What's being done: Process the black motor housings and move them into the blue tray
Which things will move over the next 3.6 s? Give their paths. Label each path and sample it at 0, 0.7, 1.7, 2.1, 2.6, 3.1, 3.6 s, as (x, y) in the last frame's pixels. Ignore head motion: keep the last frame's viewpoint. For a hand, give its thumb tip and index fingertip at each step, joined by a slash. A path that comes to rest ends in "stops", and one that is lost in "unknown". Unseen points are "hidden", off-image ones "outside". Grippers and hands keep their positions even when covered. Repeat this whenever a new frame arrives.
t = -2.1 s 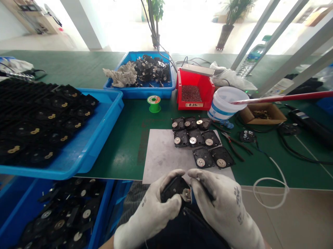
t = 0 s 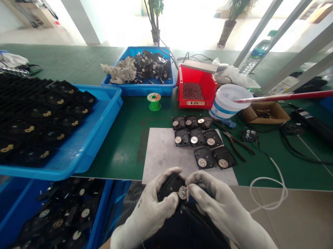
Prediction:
small blue tool with metal tip: (194, 195) (193, 194) (203, 179) (193, 181) (192, 179) (190, 190) (188, 195)
left hand: (180, 194)/(180, 172) (179, 193)/(181, 172) (167, 192)/(179, 171) (172, 182)/(175, 167) (164, 171)/(169, 164) (171, 193)/(178, 180) (170, 190)/(179, 182)
right hand: (189, 185)/(189, 192) (187, 183)/(187, 190) (188, 187)/(192, 174) (183, 187)/(183, 177) (181, 179)/(181, 170) (179, 187)/(175, 182) (181, 191)/(175, 185)

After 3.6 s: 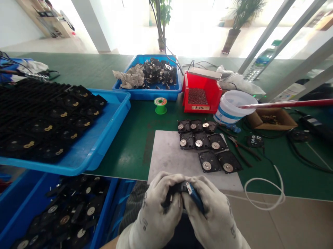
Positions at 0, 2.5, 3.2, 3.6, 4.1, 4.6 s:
black motor housing with silver disc: (176, 193) (159, 192) (161, 186) (164, 185) stops
dark-handled pliers: (240, 148) hidden (246, 188) (179, 186) (172, 187) (168, 189)
left hand: (177, 189)/(185, 182) (164, 198)/(158, 173) (164, 191)/(159, 172) (167, 191)/(160, 174) stops

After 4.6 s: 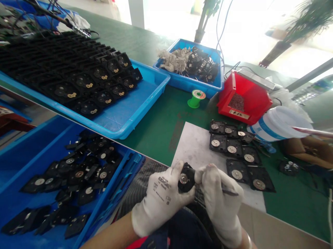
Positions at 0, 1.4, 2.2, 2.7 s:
dark-handled pliers: (216, 185) (223, 182) (217, 183) (233, 187)
right hand: (209, 170)/(208, 194) (217, 162)/(213, 187) (208, 163)/(201, 184) (216, 161)/(215, 187)

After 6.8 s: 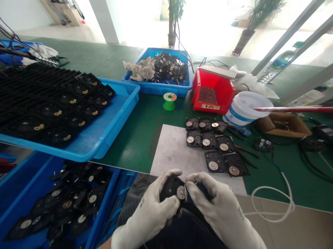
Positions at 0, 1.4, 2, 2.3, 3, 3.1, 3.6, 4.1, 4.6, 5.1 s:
black motor housing with silver disc: (174, 190) (176, 189) (178, 196) (177, 196) (176, 198) (177, 200) (63, 189) hidden hidden hidden
black motor housing with silver disc: (194, 138) (194, 138) (194, 138) (194, 138) (194, 138) (194, 138) (194, 138) (194, 138) (191, 154) (199, 202)
small blue tool with metal tip: (191, 194) (216, 210) (197, 203) (197, 203) (197, 206) (196, 207) (223, 192) (245, 179) (254, 190) (223, 197)
left hand: (183, 198)/(180, 175) (181, 199)/(180, 172) (180, 209)/(187, 181) (177, 208)/(186, 180) (176, 210)/(183, 181) (176, 215)/(187, 182) (84, 176)/(76, 174) (172, 165)/(171, 151) (182, 159)/(190, 155) (195, 227)/(192, 183)
right hand: (188, 182)/(186, 188) (204, 183)/(204, 205) (196, 189)/(196, 197) (196, 188)/(195, 197) (195, 190)/(197, 198) (193, 195)/(195, 199) unknown

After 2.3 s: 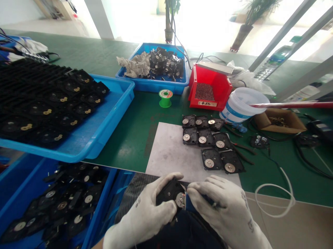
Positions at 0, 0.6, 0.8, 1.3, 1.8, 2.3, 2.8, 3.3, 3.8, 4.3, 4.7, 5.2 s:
black motor housing with silver disc: (173, 195) (172, 197) (172, 198) (56, 190) hidden hidden hidden hidden hidden hidden hidden hidden
black motor housing with silver disc: (190, 136) (190, 136) (190, 136) (190, 136) (190, 136) (187, 152) (193, 200) (186, 202) (182, 186) (189, 182) (197, 186) (191, 187)
small blue tool with metal tip: (192, 202) (192, 205) (191, 206) (218, 190) (240, 176) (249, 186) (217, 195) (212, 206) (203, 190) (210, 187) (218, 187) (213, 194)
left hand: (172, 207)/(182, 179) (170, 209)/(179, 179) (171, 214)/(182, 180) (77, 177)/(69, 174) (167, 163)/(166, 150) (178, 157)/(186, 153) (189, 226)/(186, 181) (195, 211)/(195, 188) (186, 189)/(188, 178) (193, 185)/(191, 171) (200, 187)/(194, 170) (192, 190)/(195, 178)

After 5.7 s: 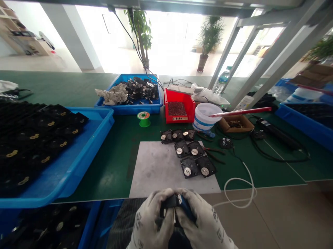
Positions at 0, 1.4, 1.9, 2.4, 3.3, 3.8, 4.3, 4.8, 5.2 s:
black motor housing with silver disc: (170, 205) (159, 210) (161, 209) (156, 207) (158, 213) (158, 213) (157, 212) (158, 211) (156, 207)
small blue tool with metal tip: (186, 207) (181, 202) (182, 200) (186, 197) (176, 214) (176, 213) (177, 211) (176, 209) (189, 200)
left hand: (167, 206)/(173, 194) (163, 213)/(174, 192) (173, 216)/(169, 192) (162, 211)/(164, 193) (165, 218)/(170, 196) (161, 222)/(171, 196) (163, 217)/(170, 195) (164, 217)/(170, 194) (161, 208)/(162, 191)
right hand: (179, 206)/(172, 192) (165, 207)/(164, 198) (167, 204)/(166, 196) (185, 186)/(174, 188) (178, 197)/(170, 190) (176, 196)/(168, 190) (176, 197)/(168, 191) (176, 194)/(167, 193) (180, 204)/(180, 194)

